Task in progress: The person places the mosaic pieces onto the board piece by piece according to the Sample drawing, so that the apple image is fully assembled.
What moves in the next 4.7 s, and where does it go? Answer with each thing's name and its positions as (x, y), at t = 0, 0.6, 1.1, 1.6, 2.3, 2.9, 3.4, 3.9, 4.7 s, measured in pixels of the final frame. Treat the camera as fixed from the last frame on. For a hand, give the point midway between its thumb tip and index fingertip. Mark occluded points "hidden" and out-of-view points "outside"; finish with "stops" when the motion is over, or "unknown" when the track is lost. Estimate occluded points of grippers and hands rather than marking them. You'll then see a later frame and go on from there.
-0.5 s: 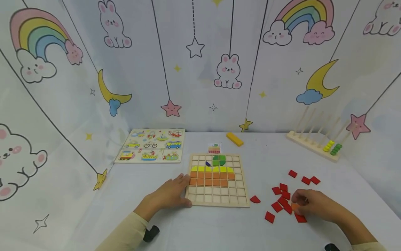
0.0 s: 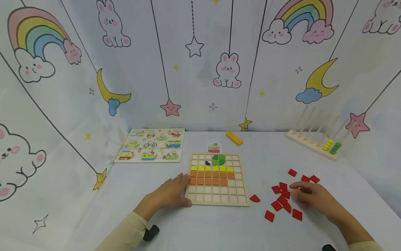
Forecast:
orange square tile: (294, 193) (278, 177) (240, 178) (231, 182) stops
red square tile: (292, 172) (292, 172) (292, 172) (292, 172) (291, 173) (291, 172) (280, 165) (243, 179) (233, 189)
right hand: (293, 191) (278, 177) (240, 178) (232, 183) (293, 168) (293, 174) (280, 165) (243, 181) (234, 190)

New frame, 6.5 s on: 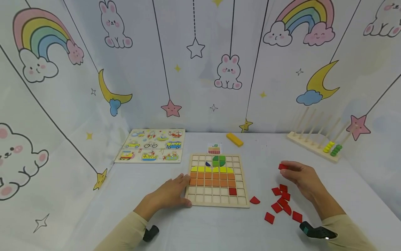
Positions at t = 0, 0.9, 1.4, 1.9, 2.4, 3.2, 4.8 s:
red square tile: (283, 167) (226, 189) stops
red square tile: (306, 181) (306, 181) (306, 181) (306, 181) (304, 178) (240, 170) (216, 190)
right hand: (283, 166) (225, 192) (232, 185) (308, 182) (305, 177) (241, 171) (216, 193)

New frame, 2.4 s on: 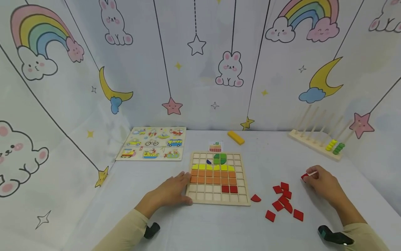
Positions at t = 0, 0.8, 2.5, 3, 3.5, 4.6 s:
red square tile: (306, 176) (242, 169) (217, 188) stops
red square tile: (284, 186) (284, 186) (284, 186) (284, 186) (285, 186) (280, 172)
right hand: (307, 176) (242, 170) (217, 192) (233, 173) (292, 187) (281, 171)

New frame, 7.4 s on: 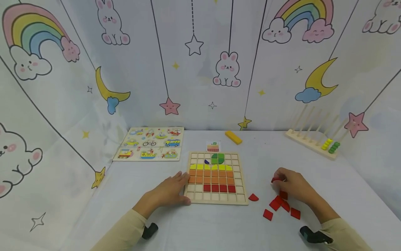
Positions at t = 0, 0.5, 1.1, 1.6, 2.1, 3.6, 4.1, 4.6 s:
red square tile: (276, 180) (256, 165) (203, 183) (199, 187) stops
red square tile: (283, 195) (283, 195) (283, 195) (283, 195) (283, 195) (250, 169) (215, 170) (193, 185)
right hand: (274, 183) (255, 165) (202, 185) (198, 189) (218, 176) (251, 168) (216, 170) (192, 188)

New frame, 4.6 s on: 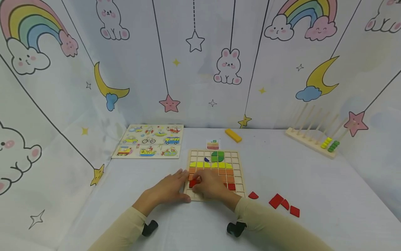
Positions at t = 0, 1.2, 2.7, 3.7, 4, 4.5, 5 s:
red quarter-circle tile: (253, 195) (252, 196) (209, 183) (190, 192) stops
right hand: (192, 186) (252, 195) (201, 188) (191, 196) (200, 191) (268, 189) (279, 201)

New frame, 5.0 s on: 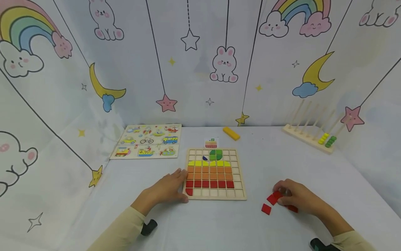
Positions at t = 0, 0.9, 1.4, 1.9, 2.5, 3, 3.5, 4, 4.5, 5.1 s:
red square tile: (277, 195) (270, 173) (222, 182) (198, 191) stops
red square tile: (273, 199) (273, 199) (273, 199) (273, 199) (273, 199) (273, 199) (273, 199) (273, 199) (271, 199) (269, 175)
right hand: (277, 197) (270, 173) (222, 183) (198, 193) (216, 187) (210, 191) (200, 194) (214, 188) (271, 200) (264, 175)

